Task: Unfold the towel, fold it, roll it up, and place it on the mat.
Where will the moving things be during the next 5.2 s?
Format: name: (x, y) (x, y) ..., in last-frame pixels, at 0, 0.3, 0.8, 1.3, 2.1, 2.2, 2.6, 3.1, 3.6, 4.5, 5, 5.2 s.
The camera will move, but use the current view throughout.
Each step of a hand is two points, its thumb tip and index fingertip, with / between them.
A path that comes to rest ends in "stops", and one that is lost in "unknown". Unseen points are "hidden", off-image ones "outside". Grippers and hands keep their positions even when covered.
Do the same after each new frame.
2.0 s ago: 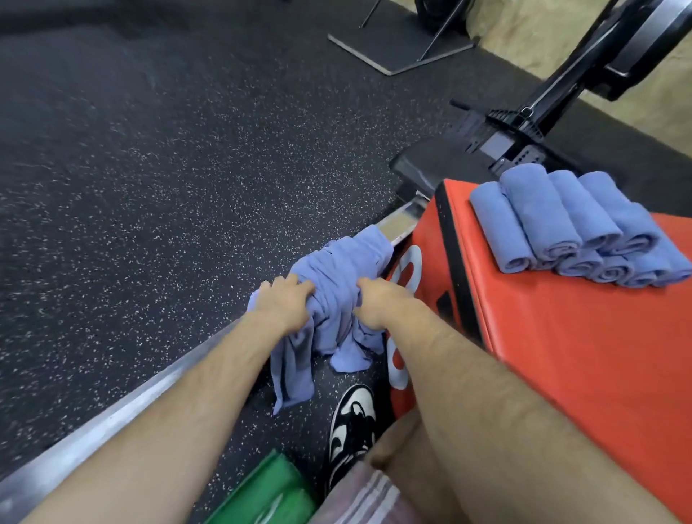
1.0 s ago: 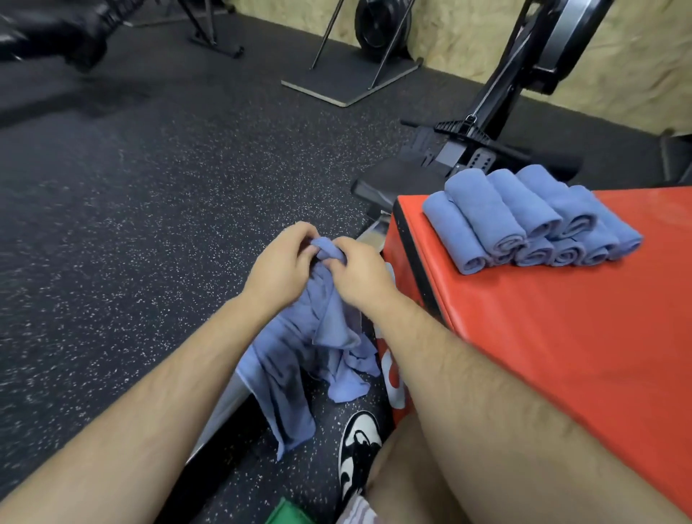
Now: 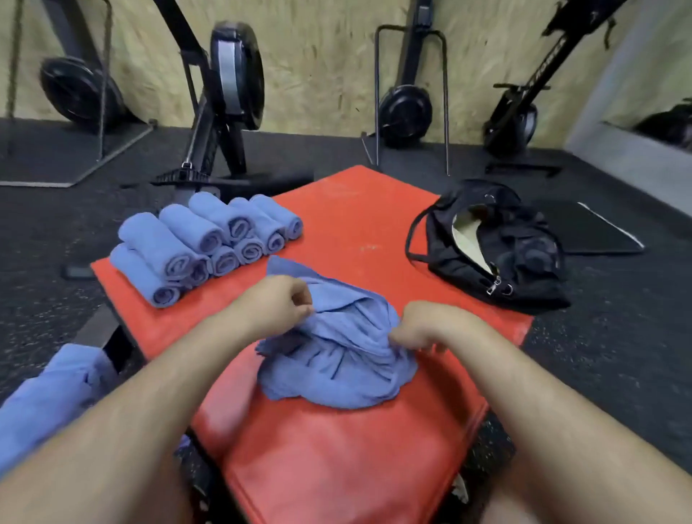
blue microfiber towel: (335, 344) (340, 351) (335, 340) (330, 363) (344, 327) (348, 315) (354, 257) (387, 252) (344, 287) (339, 316) (339, 334) (339, 344)
left hand: (309, 307)/(308, 309) (355, 309)/(342, 317) (393, 355)/(376, 342) (344, 312)/(331, 308) (265, 208)/(261, 229) (259, 188)/(260, 211) (220, 89)/(212, 99) (206, 55)/(222, 55) (241, 129)/(237, 136) (258, 330)/(256, 338) (293, 348)/(288, 335) (298, 376)/(285, 352)
right hand: (398, 340)/(413, 349) (399, 329)/(413, 334) (414, 320)/(414, 324) (414, 331)/(418, 332) (438, 263)/(438, 247) (454, 246)/(446, 233) (504, 144)/(494, 122) (592, 95)/(590, 54) (486, 156)/(479, 156) (441, 350)/(438, 353) (390, 361)/(389, 348) (394, 380)/(395, 359)

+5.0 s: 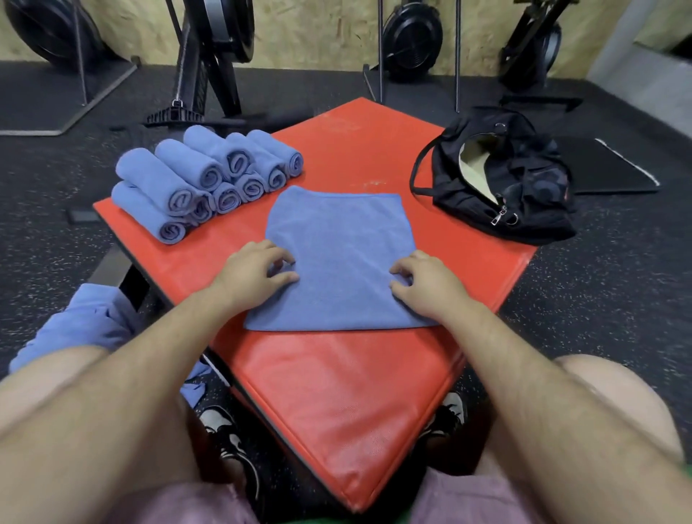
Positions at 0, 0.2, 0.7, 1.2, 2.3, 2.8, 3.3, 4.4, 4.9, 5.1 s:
blue microfiber towel: (342, 261) (342, 270) (342, 306) (340, 309) (340, 308) (342, 308) (340, 309) (345, 176) (352, 161) (347, 263)
left hand: (297, 276)/(291, 264) (303, 299)/(290, 280) (313, 260)/(309, 244) (305, 226)/(299, 217) (265, 205)/(266, 201) (285, 216)/(278, 215) (285, 215)/(277, 213) (215, 15)/(208, 22) (244, 127)/(235, 132) (252, 254)/(244, 257)
right hand: (391, 285)/(391, 274) (395, 302)/(397, 284) (381, 260)/(379, 248) (380, 224)/(373, 218) (380, 224)/(379, 221) (395, 217)/(403, 221) (397, 220)/(399, 220) (486, 32)/(476, 35) (470, 162)/(463, 162) (458, 290)/(455, 287)

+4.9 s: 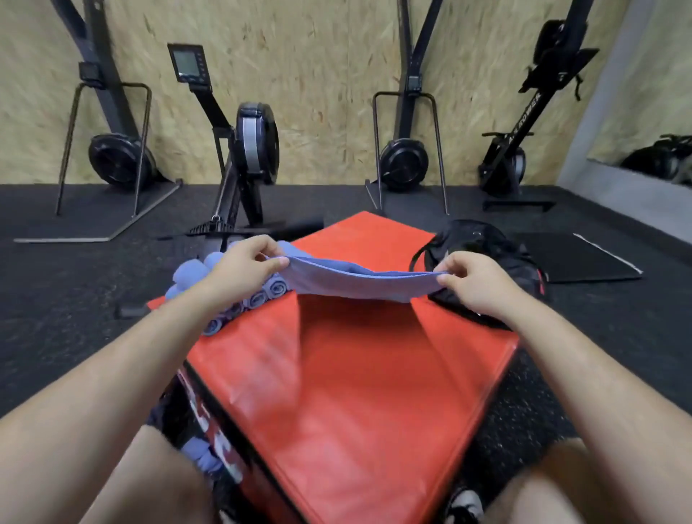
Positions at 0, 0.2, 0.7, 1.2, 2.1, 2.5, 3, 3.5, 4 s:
blue microfiber towel: (359, 281) (357, 357) (355, 370) (354, 360) (349, 357) (350, 355) (359, 357) (359, 363) (356, 365)
left hand: (285, 261)/(279, 264) (283, 351)/(277, 353) (284, 338)/(280, 341) (295, 321)/(292, 324) (348, 334)/(355, 328) (335, 330)/(342, 331) (348, 381)/(343, 366) (343, 431)/(344, 418) (331, 432)/(326, 413)
right hand: (443, 279)/(438, 280) (449, 380)/(445, 377) (425, 343)/(422, 342) (413, 331)/(411, 332) (361, 356)/(363, 349) (376, 361)/(365, 363) (380, 375)/(379, 363) (388, 425)/(384, 411) (399, 417)/(392, 414)

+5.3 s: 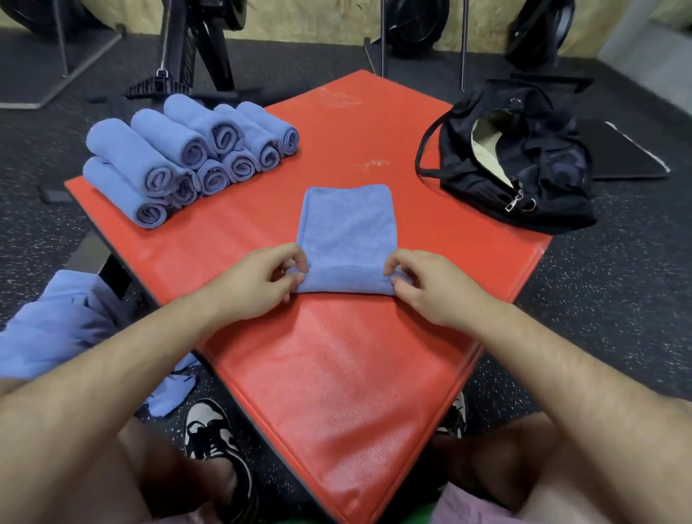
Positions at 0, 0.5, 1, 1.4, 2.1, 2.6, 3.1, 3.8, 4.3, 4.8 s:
blue microfiber towel: (347, 242) (347, 239) (352, 251) (351, 247) (350, 258) (352, 268) (358, 258) (345, 158) (276, 107) (243, 114)
left hand: (297, 275)/(304, 275) (304, 273)/(308, 266) (302, 265)/(306, 267) (311, 282)/(315, 256) (321, 287)/(321, 251) (324, 250)/(328, 234) (350, 263)/(340, 234) (341, 176)/(330, 132) (252, 122)/(250, 81) (213, 141)/(213, 129)
right hand: (395, 281)/(389, 276) (396, 280)/(386, 268) (404, 273)/(399, 269) (392, 283)/(391, 263) (382, 292)/(386, 259) (390, 264)/(378, 253) (374, 263)/(374, 239) (328, 159)/(341, 154) (264, 109)/(272, 94) (233, 105)/(237, 94)

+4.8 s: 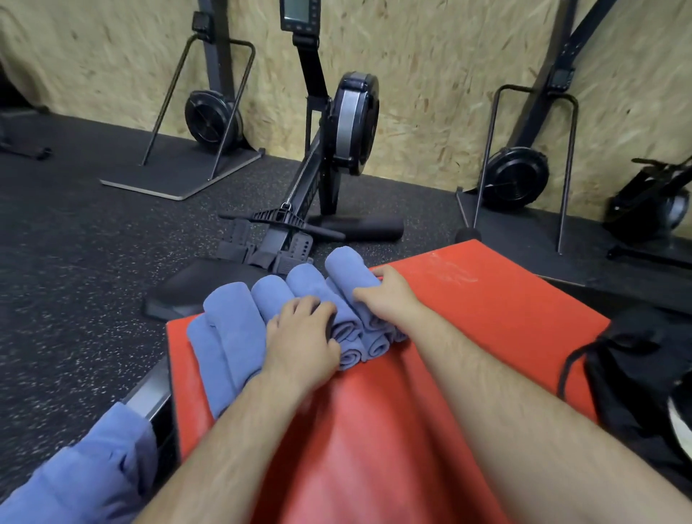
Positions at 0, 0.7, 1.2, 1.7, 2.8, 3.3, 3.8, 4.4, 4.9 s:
left hand: (328, 338)/(331, 321) (311, 330)/(318, 315) (62, 437)/(73, 404) outside outside outside (439, 258)/(417, 310) (428, 513)/outside (379, 489)/(369, 509)
right hand: (358, 296)/(363, 283) (360, 305)/(375, 292) (118, 436)/(138, 414) outside outside outside (640, 363)/(606, 318) outside outside

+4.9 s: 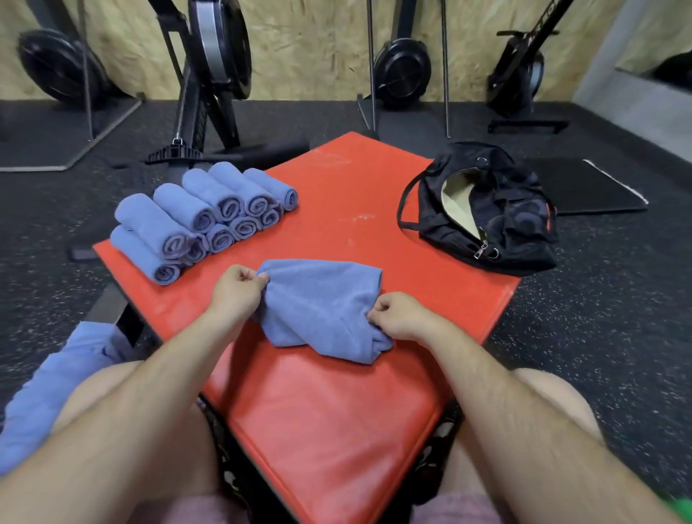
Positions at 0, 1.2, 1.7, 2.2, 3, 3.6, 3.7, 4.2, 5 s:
blue microfiber towel: (321, 308) (326, 312) (315, 211) (339, 172) (332, 178) (336, 286) (337, 289) (335, 322) (337, 338)
left hand: (264, 273)/(257, 280) (267, 275)/(252, 267) (210, 86)/(221, 86) (211, 8)/outside (221, 58)/(227, 75) (269, 324)/(263, 331) (279, 326)/(274, 323) (309, 368)/(298, 341) (318, 264)/(312, 264)
right hand: (372, 317)/(380, 323) (396, 302)/(384, 294) (441, 125)/(427, 119) (493, 23)/outside (450, 109)/(442, 108) (415, 339)/(408, 341) (405, 330)/(403, 332) (372, 364)/(377, 350) (339, 265)/(331, 257)

